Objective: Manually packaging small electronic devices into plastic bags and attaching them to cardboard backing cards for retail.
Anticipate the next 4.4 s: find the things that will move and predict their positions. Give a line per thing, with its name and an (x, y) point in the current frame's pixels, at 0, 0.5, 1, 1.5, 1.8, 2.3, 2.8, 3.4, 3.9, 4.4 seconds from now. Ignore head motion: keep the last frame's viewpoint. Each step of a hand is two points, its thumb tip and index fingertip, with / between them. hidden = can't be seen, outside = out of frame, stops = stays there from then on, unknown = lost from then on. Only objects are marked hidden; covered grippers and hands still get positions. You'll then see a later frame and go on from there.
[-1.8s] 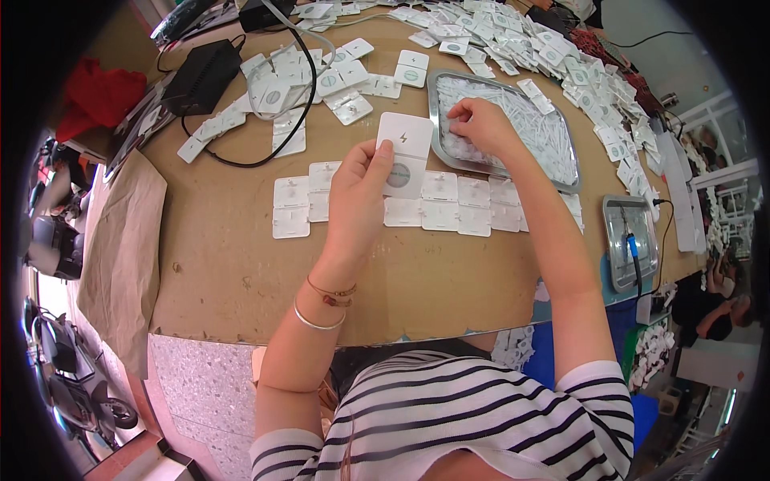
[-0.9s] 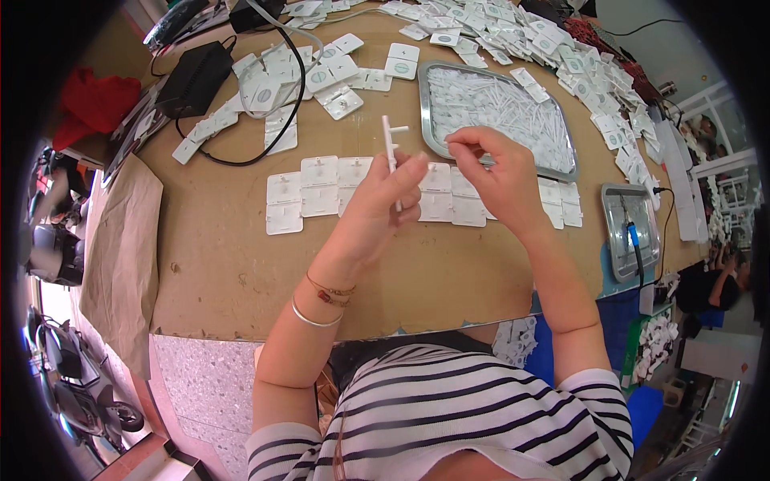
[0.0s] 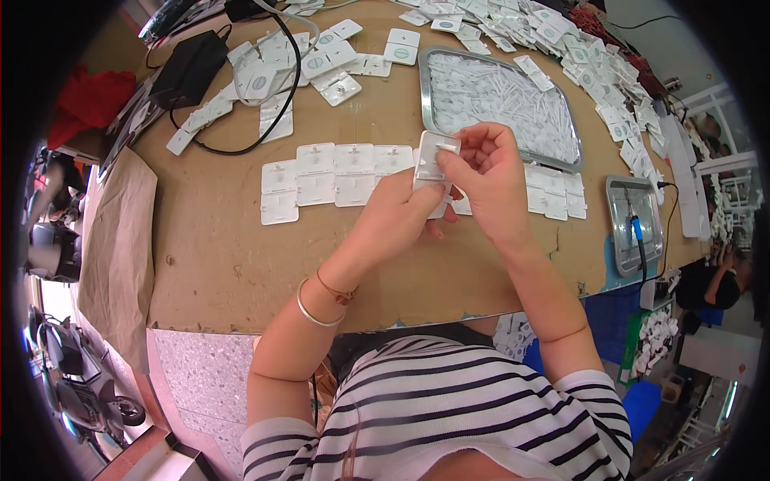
white hinged plastic card: (433, 172) (594, 237) (577, 245) stops
white hinged plastic card: (336, 87) (354, 87) (348, 54) (464, 139) (472, 155) (464, 155) (475, 162) (479, 172) (440, 151) (423, 141)
left hand: (440, 184)/(455, 186) (365, 95)/(342, 69) (329, 71)/(314, 45) (450, 152)/(451, 135) (459, 164)/(460, 152) (454, 162)/(455, 153) (469, 168)/(467, 162) (457, 164)/(463, 168) (437, 158)/(436, 138) (420, 144)/(417, 132)
right hand: (445, 152)/(457, 133) (599, 231)/(598, 215) (585, 222)/(592, 224) (527, 119)/(528, 115) (532, 110)/(530, 107) (522, 104)/(524, 102) (489, 178)/(492, 169) (481, 178)/(484, 185) (487, 119)/(482, 102) (486, 87)/(489, 86)

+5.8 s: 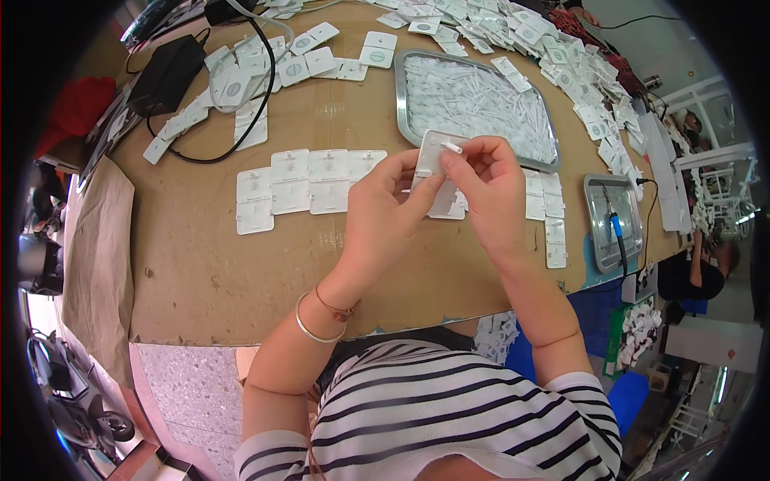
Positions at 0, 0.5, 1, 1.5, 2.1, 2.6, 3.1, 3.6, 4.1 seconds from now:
white hinged plastic card: (438, 172) (472, 189) (522, 237) (536, 237) (537, 247) (532, 254) stops
white hinged plastic card: (378, 49) (378, 49) (378, 49) (378, 49) (378, 49) (369, 51) (404, 102) (445, 158) (445, 167)
left hand: (437, 179)/(429, 159) (459, 196)/(450, 170) (503, 236)/(495, 207) (516, 233)/(503, 218) (526, 236)/(491, 240) (373, 58)/(349, 51) (409, 108)/(401, 108) (446, 171)/(441, 157) (441, 165)/(444, 163)
right hand: (442, 164)/(452, 153) (469, 202)/(469, 188) (521, 238)/(523, 231) (558, 252)/(532, 236) (578, 249)/(571, 240) (537, 157)/(535, 148) (486, 106)/(488, 102) (466, 176)/(468, 166) (454, 184)/(460, 179)

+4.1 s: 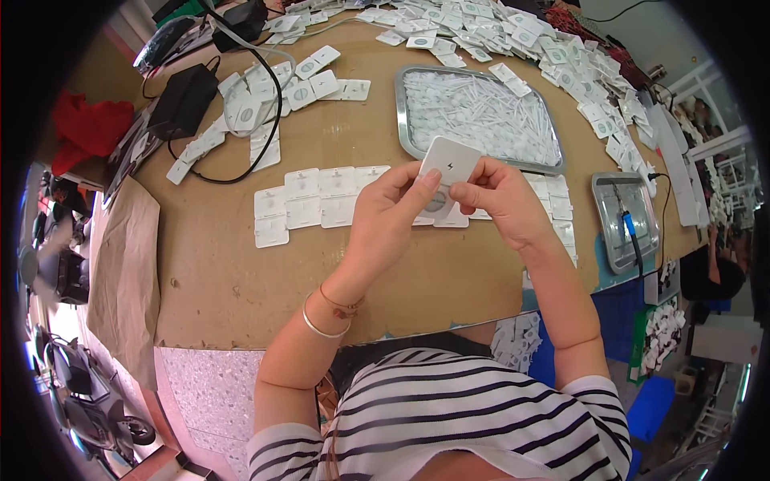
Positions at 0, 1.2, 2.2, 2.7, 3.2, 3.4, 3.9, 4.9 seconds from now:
white hinged plastic card: (443, 177) (405, 167) (477, 244) (513, 253) stops
white hinged plastic card: (351, 90) (351, 90) (351, 90) (351, 90) (343, 86) (376, 120) (435, 171) (443, 178)
left hand: (435, 175)/(440, 173) (387, 148)/(428, 161) (472, 224)/(456, 243) (420, 113)/(404, 111) (332, 67)/(331, 60) (353, 101)/(368, 98) (440, 181)/(437, 167) (434, 172)/(443, 177)
right hand: (452, 192)/(458, 187) (462, 142)/(449, 127) (494, 216)/(490, 204) (542, 192)/(541, 188) (483, 111)/(481, 107) (484, 108)/(485, 103) (468, 172)/(460, 162) (461, 176)/(460, 179)

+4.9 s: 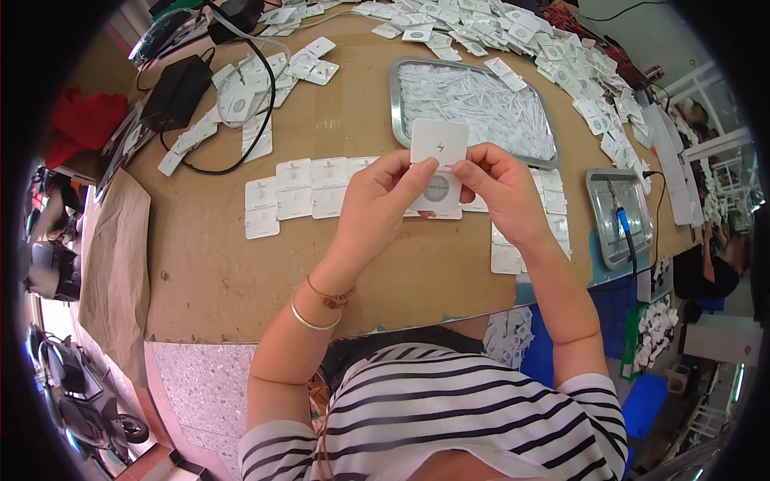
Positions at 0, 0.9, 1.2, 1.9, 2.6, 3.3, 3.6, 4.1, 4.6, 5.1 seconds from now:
white hinged plastic card: (437, 168) (441, 168) (446, 172) (438, 173) (353, 135) (397, 161) (383, 165) (416, 186) (425, 196) (466, 250)
left hand: (427, 162)/(436, 168) (444, 181)/(440, 168) (441, 181)/(443, 172) (435, 175)/(434, 172) (332, 127)/(352, 139) (412, 150)/(411, 144) (397, 161)/(416, 153) (426, 188)/(451, 189) (434, 202)/(453, 206) (465, 235)/(441, 262)
right hand: (455, 166)/(454, 170) (466, 182)/(466, 180) (464, 183)/(465, 180) (454, 179)/(445, 177) (419, 117)/(419, 113) (436, 143)/(428, 133) (450, 142)/(445, 135) (427, 167)/(427, 162) (435, 171)/(448, 157) (509, 199)/(506, 195)

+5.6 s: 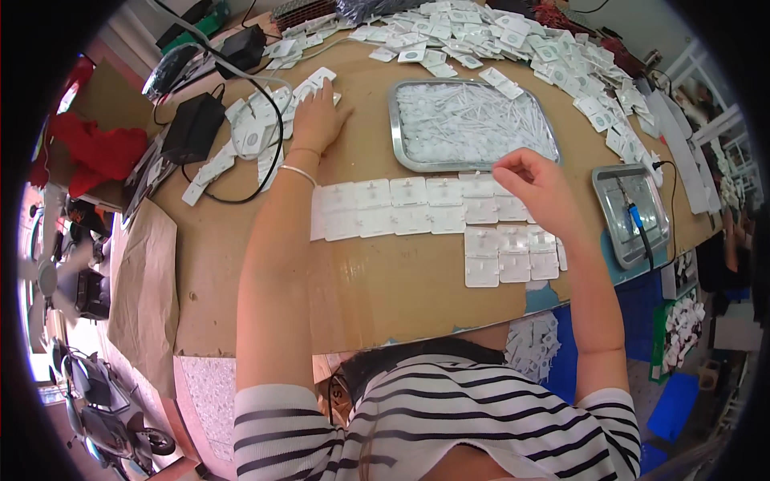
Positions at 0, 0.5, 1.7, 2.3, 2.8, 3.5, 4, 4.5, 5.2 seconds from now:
white hinged plastic card: (325, 99) (343, 107) (422, 177) (431, 176) (377, 178) (390, 175) (414, 187) (433, 195) (448, 265)
left hand: (346, 90)/(332, 66) (335, 112)/(314, 87) (418, 176)/(422, 170) (408, 174)/(413, 169) (382, 169)/(353, 151) (401, 172)/(395, 157) (430, 188)/(421, 167) (428, 207)/(420, 207) (472, 100)/(454, 100)
right hand: (499, 175)/(499, 171) (474, 120)/(475, 117) (448, 183)/(449, 172) (446, 187)/(454, 185) (451, 110)/(449, 106) (450, 127)/(442, 119) (432, 170)/(437, 164) (441, 183)/(456, 170) (476, 134)/(480, 126)

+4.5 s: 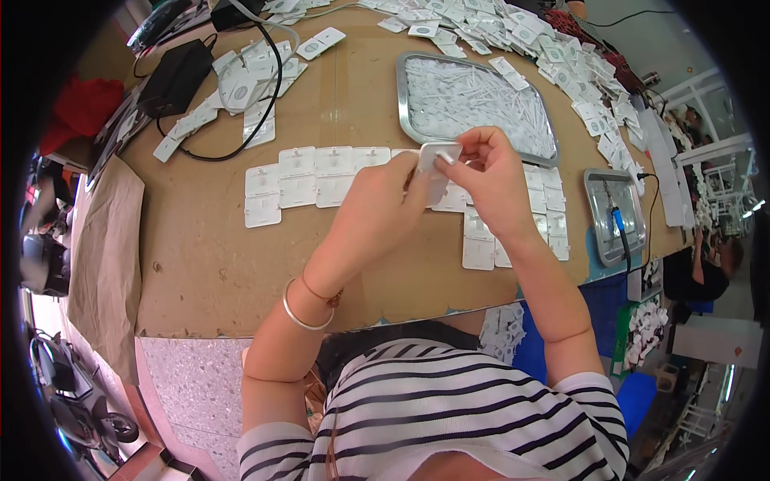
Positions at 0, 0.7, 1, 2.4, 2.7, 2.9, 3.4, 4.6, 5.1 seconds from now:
white hinged plastic card: (438, 170) (442, 244) stops
white hinged plastic card: (509, 75) (509, 75) (508, 77) (435, 146) (434, 157) (433, 158) (405, 151) (421, 154) (429, 162)
left hand: (429, 181)/(418, 181) (476, 82)/(457, 79) (507, 94)/(514, 76) (427, 144)/(432, 146) (431, 165)/(428, 153) (427, 164)/(428, 157) (411, 154)/(409, 153) (423, 151)/(446, 165) (434, 169)/(443, 174)
right hand: (443, 159)/(458, 147) (472, 116)/(476, 109) (449, 109)/(453, 106) (457, 154)/(452, 141) (455, 164)/(445, 156) (453, 164)/(450, 165) (441, 148)/(434, 146) (440, 145)/(442, 141) (438, 145)/(450, 134)

